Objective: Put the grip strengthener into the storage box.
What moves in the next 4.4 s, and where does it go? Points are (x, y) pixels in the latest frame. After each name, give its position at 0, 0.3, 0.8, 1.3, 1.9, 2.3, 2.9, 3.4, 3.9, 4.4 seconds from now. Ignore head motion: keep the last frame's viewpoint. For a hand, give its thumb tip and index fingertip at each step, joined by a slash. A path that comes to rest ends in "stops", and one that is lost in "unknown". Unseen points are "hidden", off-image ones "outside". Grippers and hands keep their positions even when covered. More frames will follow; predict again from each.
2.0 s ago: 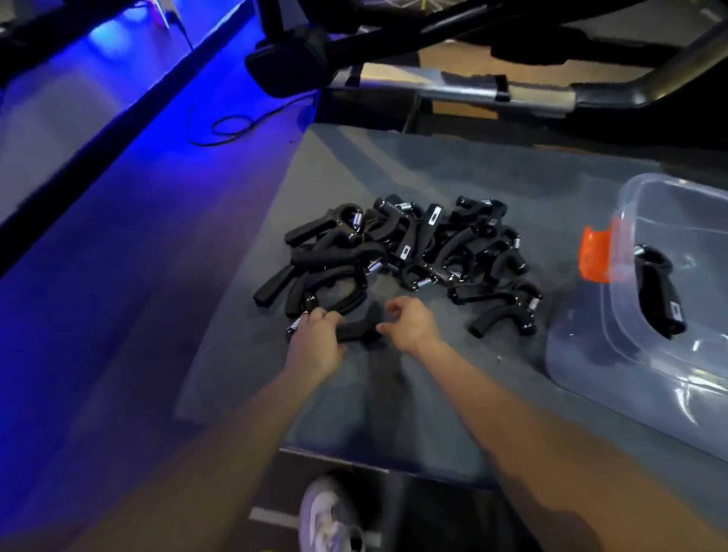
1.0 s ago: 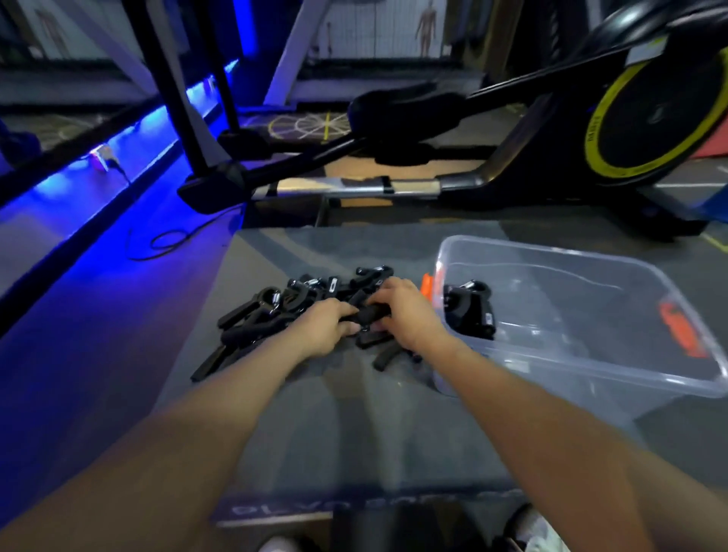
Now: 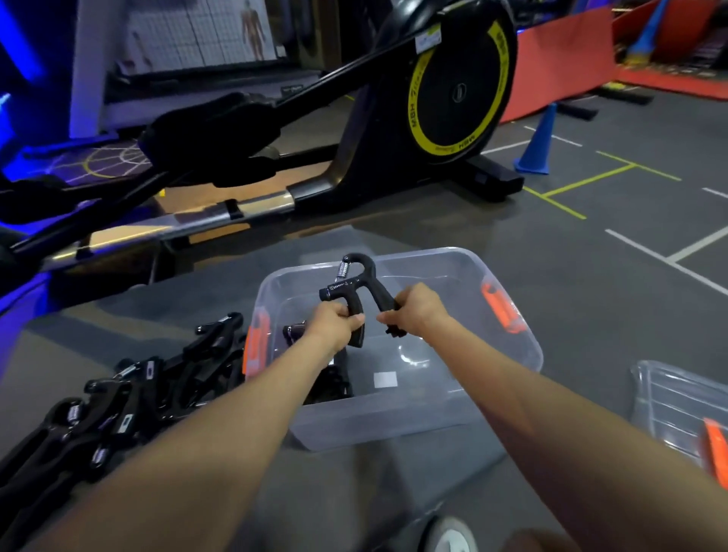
black grip strengthener: (362, 295) (370, 307) (368, 326) (372, 341) (374, 352) (370, 359) (372, 359) (373, 367) stops
left hand: (363, 317)/(362, 323) (357, 326)/(356, 322) (313, 327)/(312, 303) (335, 347)/(328, 317) (332, 355)/(326, 322) (331, 364)/(324, 328) (331, 365)/(323, 330) (332, 363)/(324, 330) (298, 328)/(302, 310) (114, 437)/(115, 409)
right hand: (379, 314)/(390, 319) (385, 333)/(395, 333) (382, 351)/(392, 345) (390, 357)/(397, 353) (388, 374)/(400, 372) (396, 384)/(393, 382) (392, 379)/(381, 366) (382, 356)/(383, 330) (332, 306)/(340, 293) (175, 380)/(190, 364)

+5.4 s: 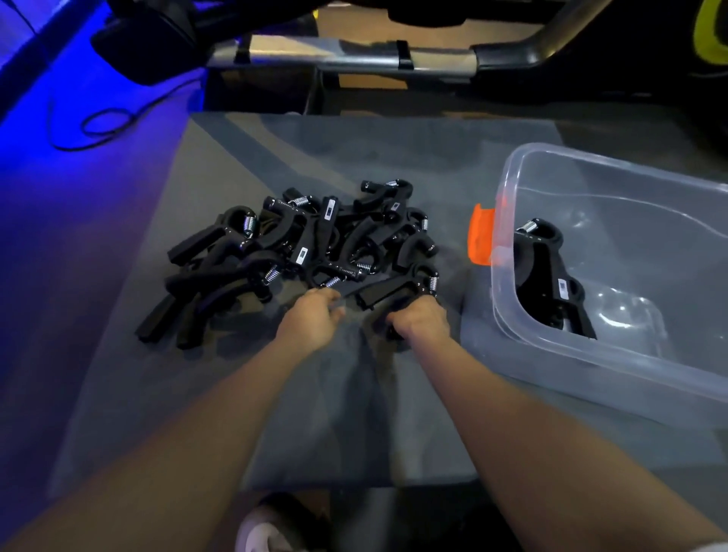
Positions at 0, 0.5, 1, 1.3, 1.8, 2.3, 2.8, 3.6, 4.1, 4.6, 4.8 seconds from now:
black grip strengthener: (404, 295) (381, 259) (650, 209) (709, 228) (645, 273) (612, 308) (591, 308) (592, 339) (591, 348) (584, 327) (584, 327)
left hand: (341, 307)/(337, 296) (362, 261)/(368, 271) (595, 282)/(569, 231) (591, 225)/(577, 208) (504, 201)/(485, 194) (514, 223)/(501, 217) (512, 225)/(502, 218) (515, 223)/(505, 216) (516, 226)/(501, 215) (513, 215)/(501, 206) (504, 209)/(485, 201)
right hand: (392, 320)/(404, 313) (367, 283)/(366, 294) (568, 211)/(562, 211) (649, 241)/(673, 235) (631, 273)/(659, 282) (607, 317)/(613, 316) (599, 314)/(601, 313) (601, 344)/(591, 308) (601, 339)/(590, 307) (601, 289)/(603, 262) (601, 276)/(603, 254)

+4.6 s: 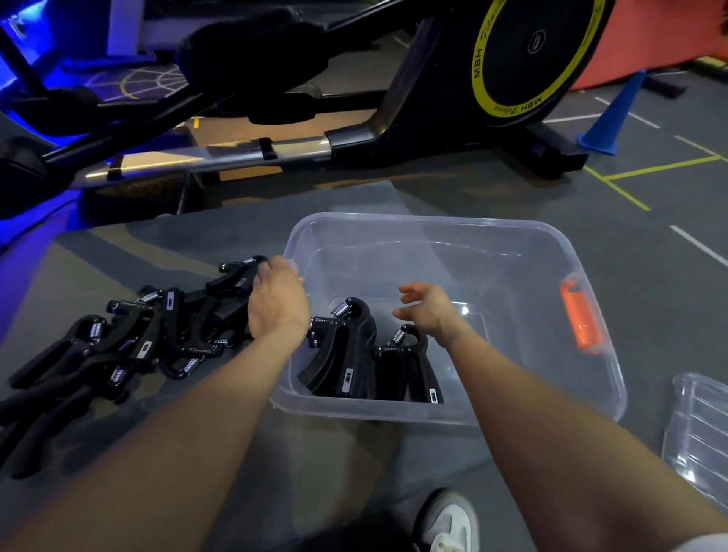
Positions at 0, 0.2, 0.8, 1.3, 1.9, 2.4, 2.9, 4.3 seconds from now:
black grip strengthener: (136, 330) (136, 330) (136, 330) (136, 330) (138, 325) (89, 272) (315, 239) (407, 355)
left hand: (294, 275)/(288, 270) (296, 271)/(288, 266) (152, 311)/(147, 303) (89, 379)/(78, 357) (114, 332)/(106, 334) (65, 297)/(61, 288) (283, 264)/(280, 251) (279, 315)/(267, 279)
right hand: (396, 314)/(401, 291) (390, 304)/(396, 285) (224, 274)/(241, 263) (169, 347)/(184, 338) (174, 344)/(188, 334) (115, 285)/(114, 296) (315, 257)/(326, 252) (417, 372)/(420, 364)

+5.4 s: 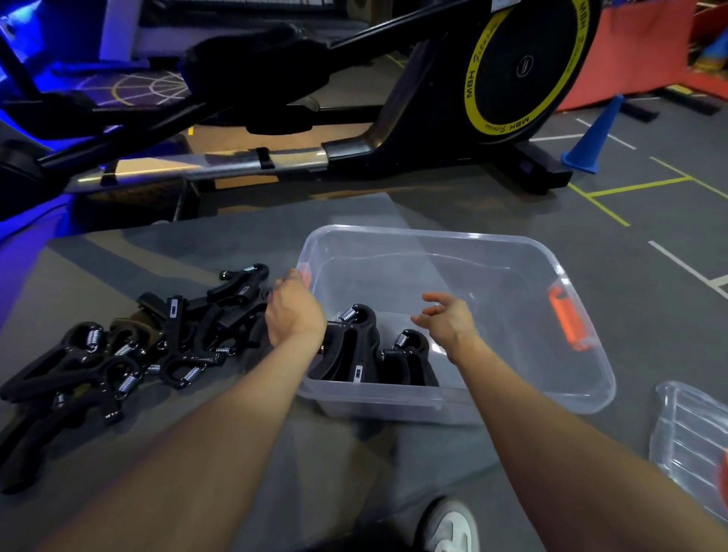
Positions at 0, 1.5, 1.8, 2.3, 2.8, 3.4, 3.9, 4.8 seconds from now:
black grip strengthener: (179, 345) (184, 342) (182, 338) (154, 296) (335, 293) (418, 324) (413, 355) (408, 357)
left hand: (296, 290)/(293, 281) (177, 368)/(166, 356) (167, 368)/(161, 356) (119, 294)/(131, 284) (317, 260)/(317, 247) (291, 311)/(285, 290) (294, 334)/(276, 306) (291, 338)/(271, 309)
right hand: (414, 319)/(421, 301) (218, 343)/(233, 331) (213, 342)/(226, 329) (196, 281)/(182, 253) (378, 285)/(372, 270) (439, 346)/(443, 341) (421, 388)/(439, 383) (431, 396)/(427, 374)

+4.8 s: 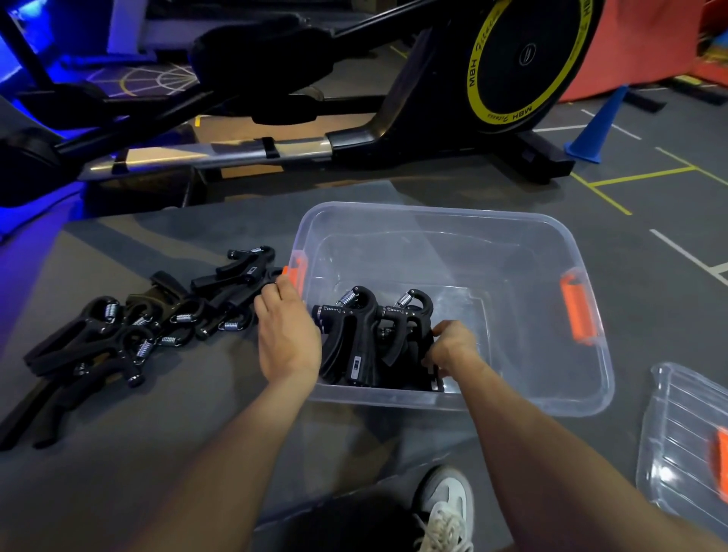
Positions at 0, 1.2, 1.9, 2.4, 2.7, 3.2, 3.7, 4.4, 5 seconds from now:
black grip strengthener: (100, 354) (100, 354) (100, 354) (100, 354) (100, 354) (115, 372) (156, 297) (375, 259) (427, 275)
left hand: (297, 305)/(277, 278) (296, 305)/(279, 278) (281, 266)/(274, 263) (122, 336)/(109, 317) (96, 360)/(86, 335) (106, 366)/(96, 355) (136, 302)/(140, 305) (370, 266)/(367, 256) (383, 296)/(375, 268)
right hand: (429, 364)/(425, 345) (418, 359)/(419, 312) (359, 276)/(368, 259) (197, 299)/(213, 287) (180, 327)/(195, 314) (176, 344)/(186, 332) (165, 306)/(161, 301) (375, 254)/(394, 255) (428, 291)/(442, 289)

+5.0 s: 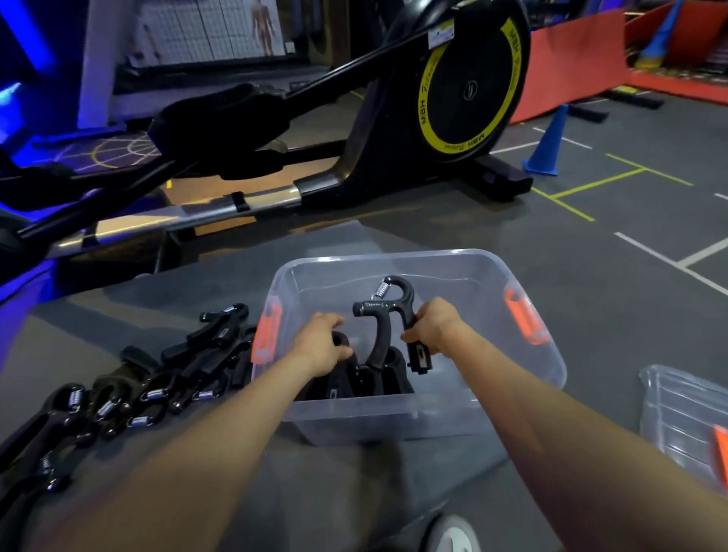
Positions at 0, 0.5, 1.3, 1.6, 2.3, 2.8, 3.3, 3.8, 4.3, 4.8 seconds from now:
black grip strengthener: (395, 319) (383, 348) (383, 377) (380, 377) (367, 372) (358, 368) stops
black grip strengthener: (28, 489) (28, 489) (28, 489) (28, 489) (28, 489) (28, 489) (24, 505) (89, 454) (263, 313) (378, 320)
left hand: (351, 349)/(342, 319) (289, 338)/(283, 301) (262, 360)/(256, 312) (262, 357)/(257, 309) (162, 376)/(156, 357) (15, 505)/(0, 488) (12, 536)/outside (38, 474)/(48, 474) (225, 349)/(246, 346) (275, 340)/(264, 306)
right hand: (396, 337)/(410, 331) (392, 368)/(406, 358) (392, 394)/(408, 386) (392, 368)/(399, 356) (231, 330)/(247, 311) (86, 456)/(106, 424) (88, 475)/(108, 447) (91, 454)/(107, 436) (252, 341)/(264, 343) (385, 341)/(394, 335)

